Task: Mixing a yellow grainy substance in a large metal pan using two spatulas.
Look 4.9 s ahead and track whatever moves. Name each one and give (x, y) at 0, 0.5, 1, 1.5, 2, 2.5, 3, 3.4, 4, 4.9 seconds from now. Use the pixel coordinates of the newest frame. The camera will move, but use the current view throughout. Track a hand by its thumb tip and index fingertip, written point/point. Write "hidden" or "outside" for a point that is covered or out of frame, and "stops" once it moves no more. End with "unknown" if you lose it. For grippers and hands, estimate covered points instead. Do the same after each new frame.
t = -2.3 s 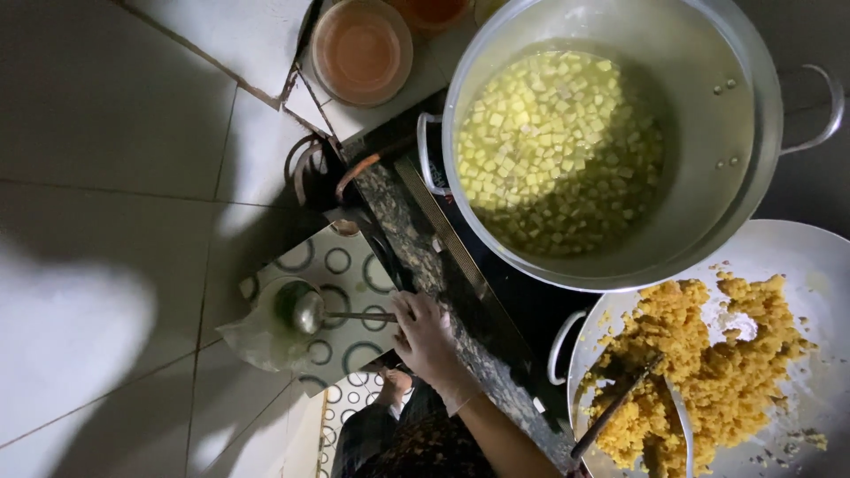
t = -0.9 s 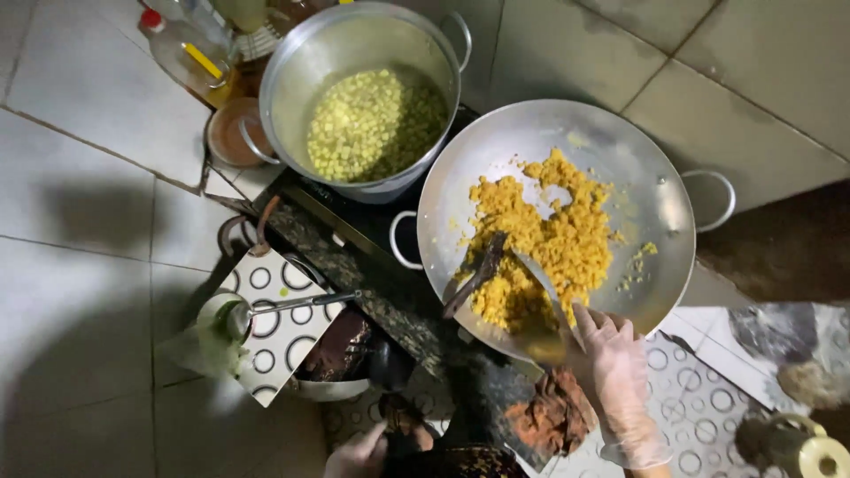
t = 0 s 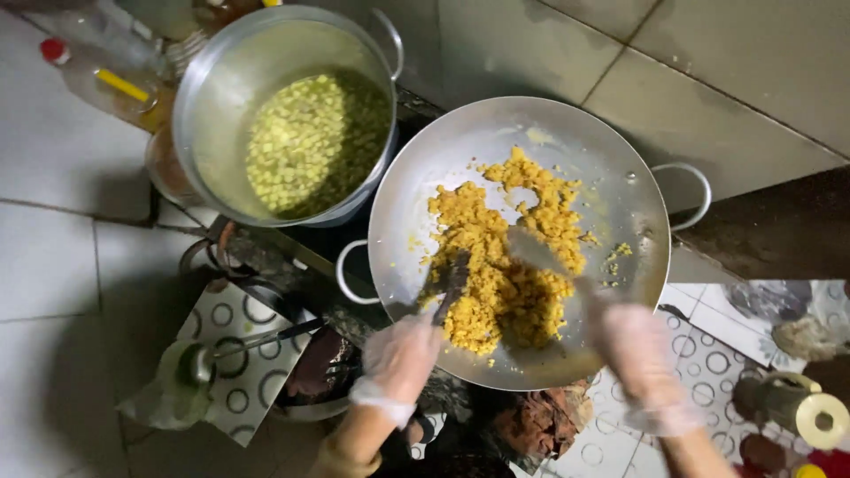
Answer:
dark wooden spatula: (450, 288) (397, 237) (438, 208) (450, 271) (428, 216) (423, 248) (429, 303) (471, 310) (423, 286) (476, 241)
light gray paddle spatula: (547, 260) (614, 205) (551, 195) (548, 269) (592, 213) (609, 233) (602, 327) (550, 327) (567, 275) (560, 227)
yellow grainy food mixture: (506, 256) (505, 256) (505, 267) (502, 262) (511, 250) (513, 248) (509, 243) (519, 228) (521, 223) (526, 247)
left hand: (436, 328)/(424, 337) (406, 276)/(392, 258) (408, 236)/(410, 251) (442, 298)/(432, 299) (433, 254)/(423, 259) (406, 283)/(401, 286) (410, 317)/(407, 319) (460, 322)/(449, 329) (415, 307)/(407, 306) (468, 259)/(456, 276)
right hand: (616, 305)/(598, 277) (639, 267)/(640, 285) (580, 221)/(584, 237) (606, 318)/(589, 295) (615, 263)/(615, 276) (617, 300)/(630, 309) (621, 343)/(601, 302) (582, 349)/(563, 308) (615, 310)/(581, 267) (597, 267)/(580, 231)

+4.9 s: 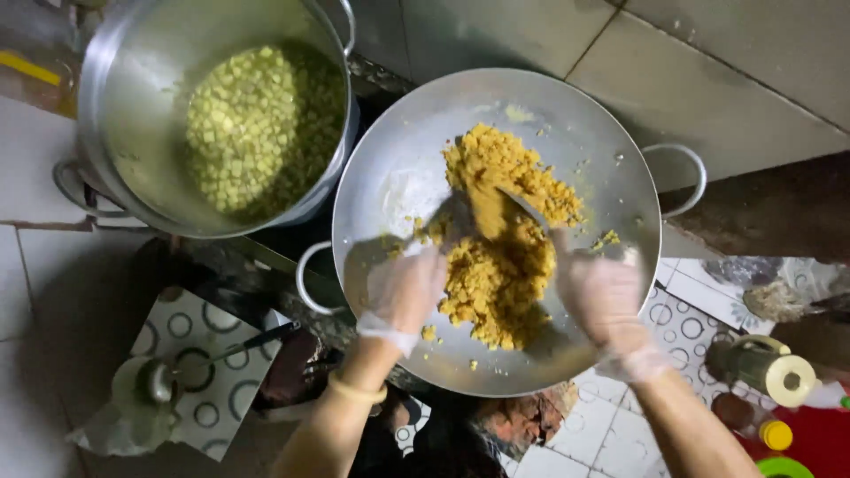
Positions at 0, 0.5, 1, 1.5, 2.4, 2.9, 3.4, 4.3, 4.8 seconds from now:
dark wooden spatula: (448, 235) (439, 249) (451, 244) (385, 262) (383, 251) (439, 272) (461, 250) (419, 305) (413, 334)
light gray paddle spatula: (538, 219) (499, 253) (521, 237) (631, 225) (563, 197) (502, 271) (517, 257) (590, 331) (542, 365)
yellow grainy food mixture: (502, 236) (508, 241) (500, 246) (503, 232) (483, 254) (472, 256) (487, 239) (487, 249) (494, 234)
left hand: (439, 260)/(427, 278) (416, 285)/(406, 278) (436, 272)/(419, 295) (389, 294)/(381, 310) (372, 286)/(362, 290) (405, 326)/(404, 304) (441, 322)/(431, 306) (397, 339)/(397, 338) (393, 354)/(384, 370)
right hand: (578, 259)/(559, 221) (536, 293)/(516, 257) (555, 283)/(534, 233) (647, 293)/(641, 297) (597, 209)/(579, 185) (542, 316)/(527, 276) (556, 306)/(547, 271) (617, 351)/(569, 304) (615, 390)/(570, 345)

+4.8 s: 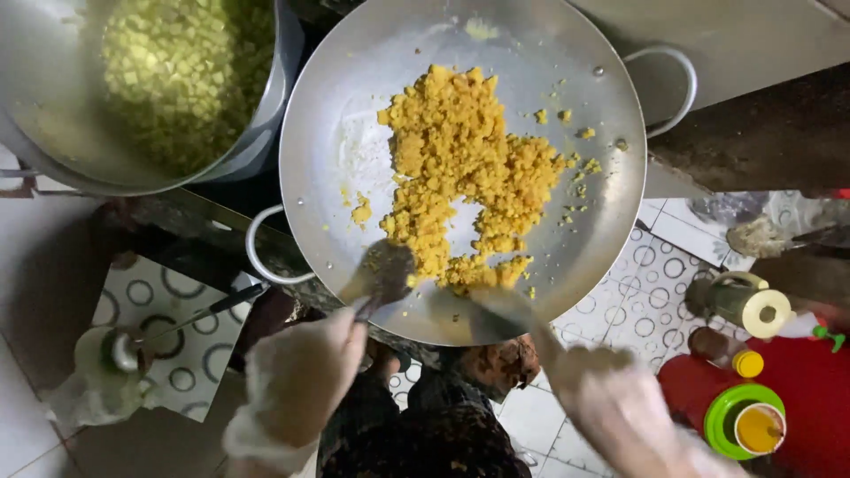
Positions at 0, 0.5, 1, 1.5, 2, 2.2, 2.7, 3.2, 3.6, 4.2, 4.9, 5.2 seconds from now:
dark wooden spatula: (381, 288) (422, 174) (374, 254) (369, 236) (393, 195) (419, 163) (436, 225) (363, 180) (397, 120) (418, 105) (327, 217) (329, 228)
light gray paddle spatula: (519, 315) (493, 165) (500, 246) (472, 246) (457, 212) (479, 101) (501, 187) (537, 109) (482, 185) (491, 151) (502, 144) (451, 166)
yellow grainy food mixture: (466, 175) (456, 163) (450, 186) (447, 179) (452, 180) (456, 182) (464, 188) (454, 189) (448, 205) (468, 192) (469, 162) (468, 167)
left hand: (359, 310)/(351, 328) (416, 232)/(404, 214) (360, 285)/(346, 291) (353, 260)/(343, 278) (375, 233)/(368, 242) (409, 214)/(407, 233) (434, 272)/(426, 288) (381, 229)/(367, 250) (381, 159)/(387, 176) (399, 150)/(409, 163) (315, 262)/(303, 261) (319, 260)/(306, 268)
right hand: (595, 337)/(549, 293) (526, 227)/(525, 224) (542, 326)/(539, 281) (509, 303)/(520, 277) (508, 248)/(474, 196) (526, 166)/(507, 147) (579, 215)/(574, 209) (597, 166)/(607, 169) (533, 213)/(538, 214) (530, 167)/(535, 167) (544, 166)/(554, 169) (503, 179)/(515, 182)

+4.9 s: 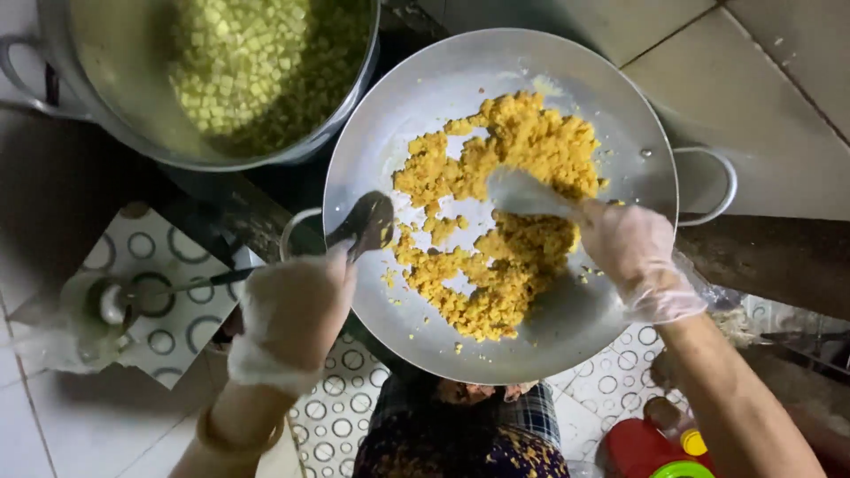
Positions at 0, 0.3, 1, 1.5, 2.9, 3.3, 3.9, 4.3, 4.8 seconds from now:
dark wooden spatula: (365, 232) (364, 242) (398, 248) (390, 232) (406, 211) (414, 206) (413, 204) (421, 209) (445, 189)
light gray paddle spatula: (538, 198) (483, 204) (538, 202) (453, 276) (474, 266) (540, 223) (540, 296) (602, 214) (540, 217)
yellow grainy food mixture: (502, 206) (499, 209) (508, 200) (516, 180) (514, 185) (521, 178) (516, 177) (508, 179) (500, 195)
left hand: (345, 274)/(332, 269) (349, 271)/(333, 275) (375, 289)/(363, 290) (376, 263)/(360, 272) (371, 257)/(368, 268) (354, 267)/(364, 274) (340, 254)/(371, 277) (408, 240)/(389, 257) (430, 227)/(416, 237)
right hand: (573, 229)/(580, 233) (530, 229)/(539, 234) (576, 228)/(586, 239) (528, 269)/(541, 271) (586, 250)/(579, 237) (585, 229)/(611, 230) (606, 274)/(613, 271) (659, 242)/(674, 267) (549, 228)/(561, 240)

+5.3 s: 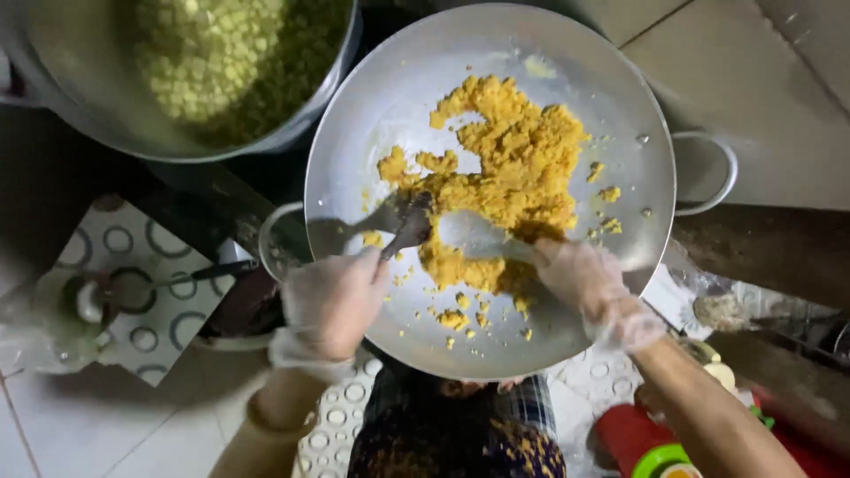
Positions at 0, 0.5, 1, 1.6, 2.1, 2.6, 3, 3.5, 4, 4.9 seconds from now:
dark wooden spatula: (404, 232) (373, 258) (366, 202) (350, 213) (350, 240) (367, 247) (371, 254) (370, 254) (400, 153) (504, 189)
light gray paddle spatula: (487, 239) (551, 158) (603, 118) (469, 224) (488, 210) (464, 203) (468, 206) (586, 204) (579, 122) (484, 242)
yellow grainy food mixture: (502, 175) (516, 178) (519, 177) (505, 187) (506, 177) (511, 169) (506, 174) (510, 170) (488, 193) (491, 195)
left hand: (379, 264)/(359, 285) (349, 281)/(346, 290) (348, 239)/(341, 246) (331, 255)/(322, 267) (330, 283)/(317, 295) (348, 283)/(333, 304) (352, 282)/(337, 304) (355, 286)/(342, 288) (394, 192)/(379, 210) (468, 243)/(453, 243)
right hand: (550, 262)/(564, 276) (589, 168)/(621, 205) (616, 177)/(622, 188) (518, 269)/(518, 276) (544, 254)/(548, 266) (523, 214)/(539, 211) (515, 219)/(527, 228) (671, 256)/(697, 215) (615, 185)/(615, 186) (518, 270)/(519, 282)

